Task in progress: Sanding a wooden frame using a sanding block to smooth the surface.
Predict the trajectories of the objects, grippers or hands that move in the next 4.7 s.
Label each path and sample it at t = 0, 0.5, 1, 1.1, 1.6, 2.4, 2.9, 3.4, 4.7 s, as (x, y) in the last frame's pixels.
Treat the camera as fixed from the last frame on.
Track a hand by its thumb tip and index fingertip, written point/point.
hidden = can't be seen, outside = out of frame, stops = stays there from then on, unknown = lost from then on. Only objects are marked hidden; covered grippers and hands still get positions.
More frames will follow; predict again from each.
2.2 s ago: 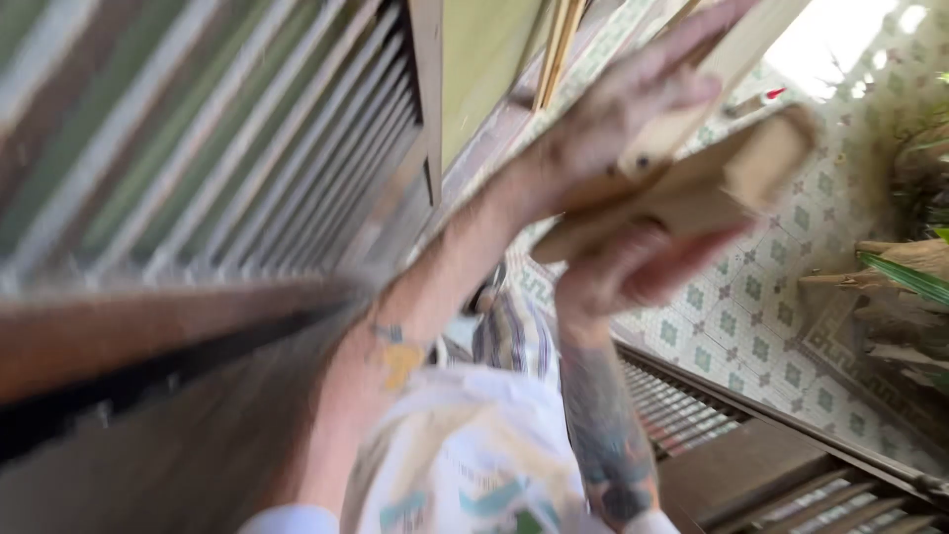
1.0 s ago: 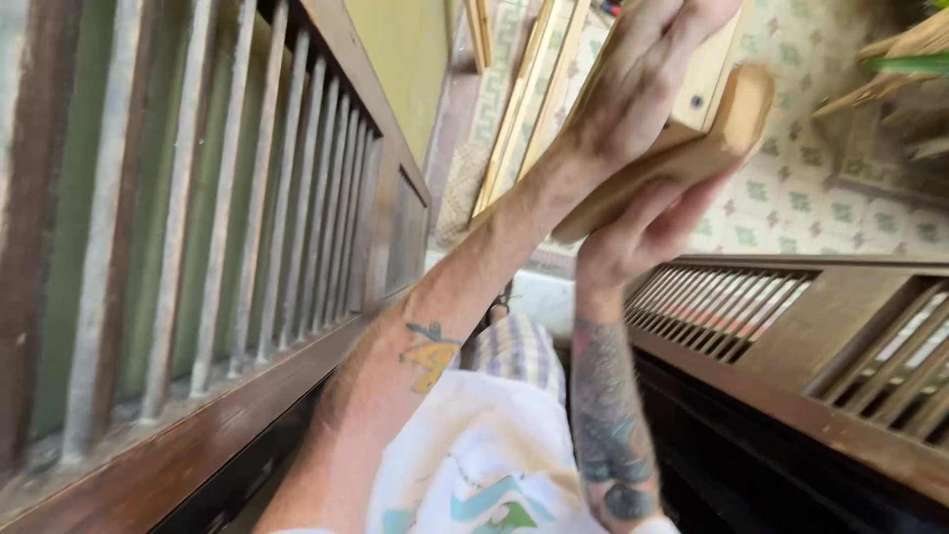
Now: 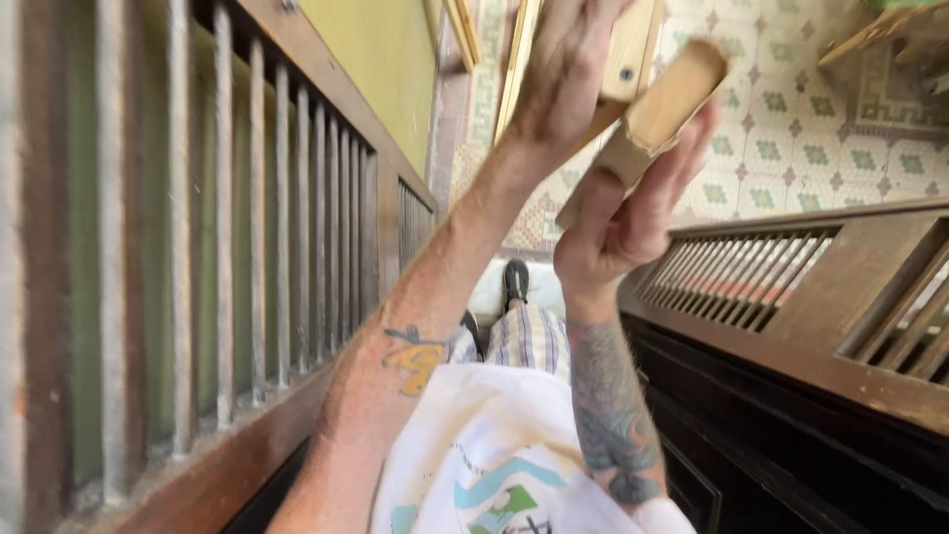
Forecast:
light wooden frame: (648, 32) (642, 9) (622, 44) (587, 76) (627, 27) (622, 23) (560, 125) (588, 36) (547, 28)
sandpaper-wrapped sanding block: (649, 126) (643, 85) (631, 151) (680, 52) (647, 99) (629, 116) outside (704, 186) (679, 120)
right hand: (648, 141)/(724, 125) (619, 91)/(664, 62) (613, 155)/(663, 117) (657, 103)/(720, 73) (627, 93)/(659, 61) (591, 131)/(644, 103) (584, 23)/outside (663, 211)/(710, 205) (684, 145)/(707, 91)

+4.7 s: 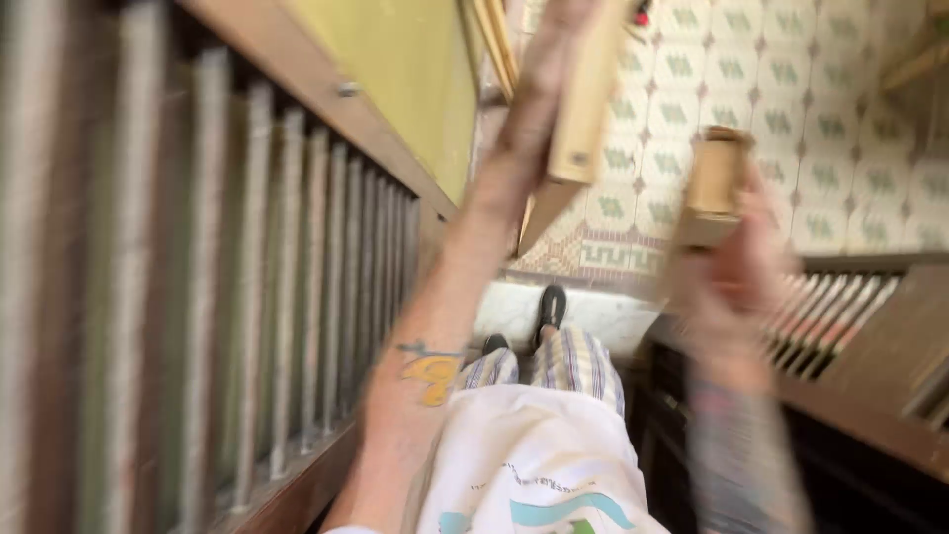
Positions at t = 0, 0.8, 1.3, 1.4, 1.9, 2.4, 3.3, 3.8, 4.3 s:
light wooden frame: (581, 111) (572, 101) (574, 70) (575, 81) (579, 89) (578, 78) (629, 70) (605, 103) (611, 95)
sandpaper-wrapped sanding block: (712, 193) (608, 178) (602, 157) (612, 154) (605, 176) (569, 193) (603, 140) (666, 237) (629, 146)
left hand: (580, 1)/outside (582, 11)/(616, 53) outside/(581, 48) outside/(611, 22) outside/(618, 49) outside/(617, 42) (623, 86)/(627, 13) outside/(646, 17) outside/(635, 65)
right hand: (717, 217)/(741, 167) (593, 206)/(646, 184) (574, 189)/(657, 153) (594, 195)/(653, 164) (595, 208)/(640, 171) (594, 210)/(599, 183) (602, 193)/(611, 188) (640, 274)/(677, 257) (609, 198)/(647, 169)

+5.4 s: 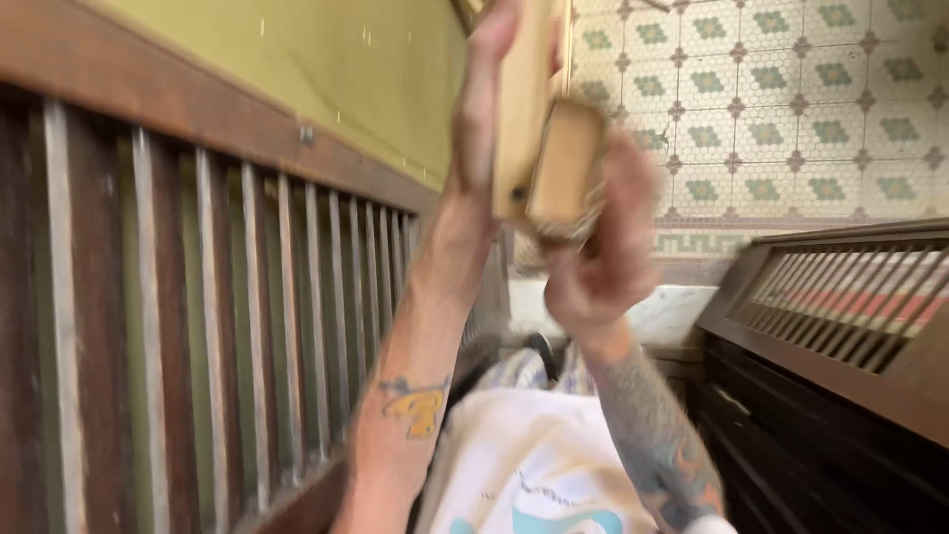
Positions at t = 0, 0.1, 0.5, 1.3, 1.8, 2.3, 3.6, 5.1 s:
light wooden frame: (522, 96) (532, 123) (546, 111) (532, 108) (527, 105) (514, 126) (556, 40) (535, 124)
sandpaper-wrapped sanding block: (566, 171) (616, 147) (582, 203) (586, 204) (584, 212) (522, 317) (593, 161) (582, 233)
left hand: (508, 12)/(565, 53) (522, 66)/(546, 53) (503, 52)/outside (521, 83)/outside (524, 75)/outside (476, 32)/outside outside (477, 33)/outside
right hand: (560, 234)/(624, 177) (584, 229)/(671, 167) (607, 230)/(658, 195) (610, 236)/(638, 206) (586, 255)/(648, 213) (582, 295)/(592, 268) (590, 213)/(620, 173) (584, 264)/(569, 232)

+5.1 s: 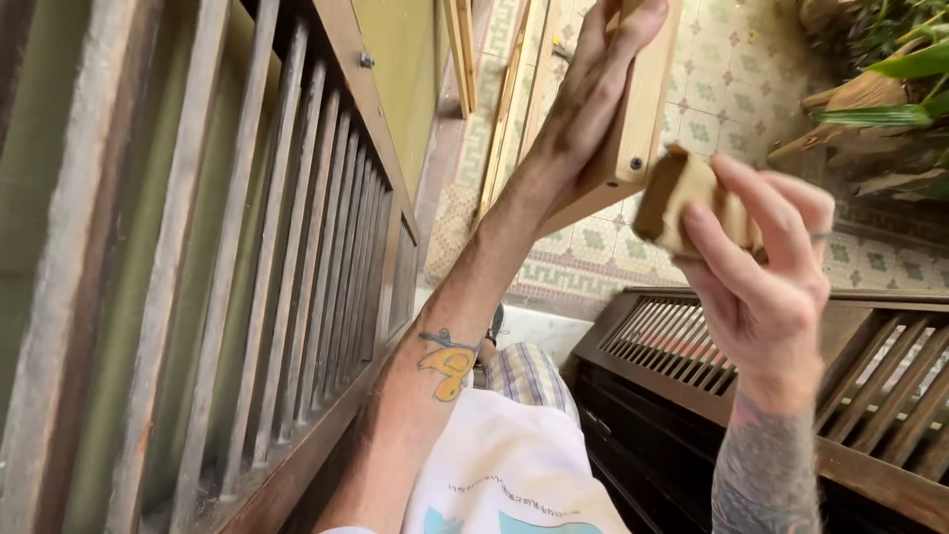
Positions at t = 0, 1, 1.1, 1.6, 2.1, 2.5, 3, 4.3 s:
light wooden frame: (641, 111) (645, 104) (644, 105) (671, 93) outside outside outside outside
sandpaper-wrapped sanding block: (690, 208) (721, 263) (725, 255) (861, 290) (886, 293) outside outside outside
left hand: (654, 12)/outside (657, 5)/outside (665, 7)/outside (725, 7)/outside outside outside outside (852, 102)/(860, 125)
right hand: (671, 237)/(688, 202) (694, 295)/(690, 264) (670, 270)/(672, 241) (859, 293)/(903, 260) (900, 321)/(946, 313) (942, 259)/outside outside (924, 280)/outside

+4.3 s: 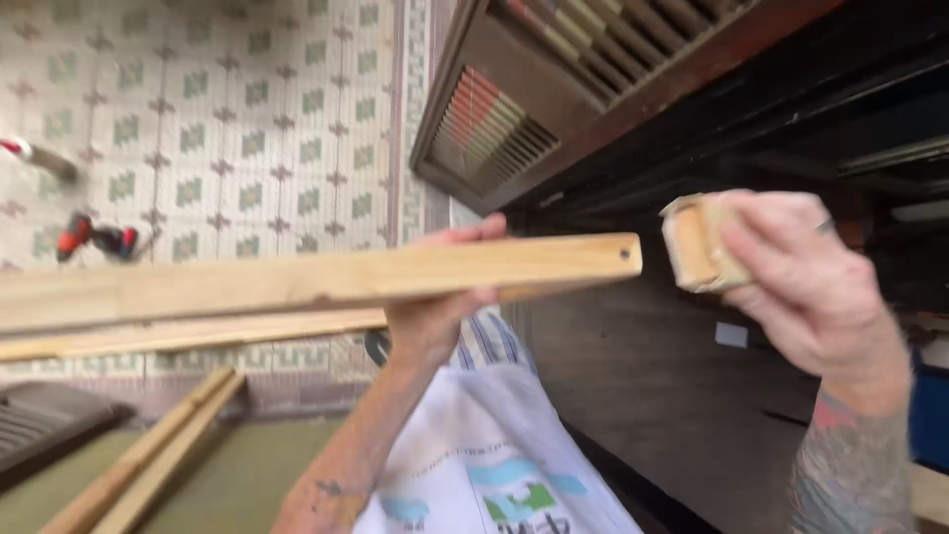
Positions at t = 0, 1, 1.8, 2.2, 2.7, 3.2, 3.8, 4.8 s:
light wooden frame: (319, 285) (403, 306) (411, 322) (406, 326) (376, 317) (389, 312) (393, 302) (336, 250)
sandpaper-wrapped sanding block: (706, 245) (690, 262) (687, 277) (697, 271) (756, 277) (681, 272) (687, 269) (742, 246)
left hand: (492, 291)/(473, 231) (491, 331)/(467, 267) (484, 354)/(467, 290) (485, 351)/(468, 299) (463, 342)/(436, 295) (484, 347)/(469, 286) (460, 330)/(438, 278) (465, 281)/(430, 227)
right hand: (726, 280)/(722, 224) (720, 296)/(704, 250) (709, 304)/(708, 258) (730, 291)/(696, 250) (766, 322)/(718, 291) (726, 296)/(689, 251) (666, 317)/(721, 253) (740, 293)/(718, 226)

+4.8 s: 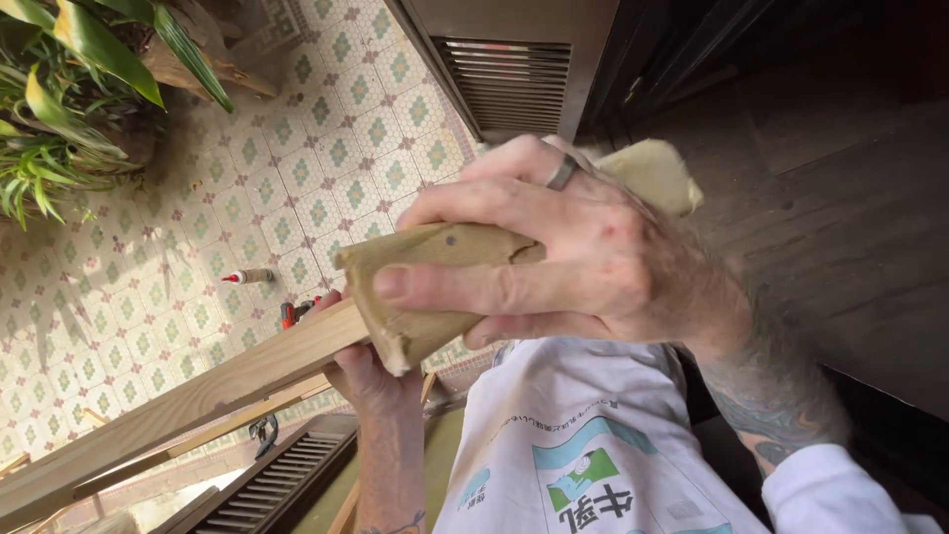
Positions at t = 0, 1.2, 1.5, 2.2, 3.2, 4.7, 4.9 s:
light wooden frame: (200, 398) (228, 378) (284, 351) (198, 390) (270, 366) (299, 315) (307, 319)
sandpaper-wrapped sanding block: (482, 267) (609, 197) (455, 262) (397, 298) (529, 225) (491, 255) (482, 242)
left hand: (352, 354)/(331, 302) (415, 318)/(400, 274) (405, 314)/(389, 289) (352, 340)/(329, 297) (358, 344)/(341, 300) (421, 293)/(403, 265) (428, 289)/(412, 266)
right hand: (498, 330)/(425, 265) (621, 242)/(602, 156) (506, 282)/(476, 228) (410, 361)/(327, 311) (546, 266)/(536, 203) (514, 262)/(508, 254) (502, 276)/(466, 297)

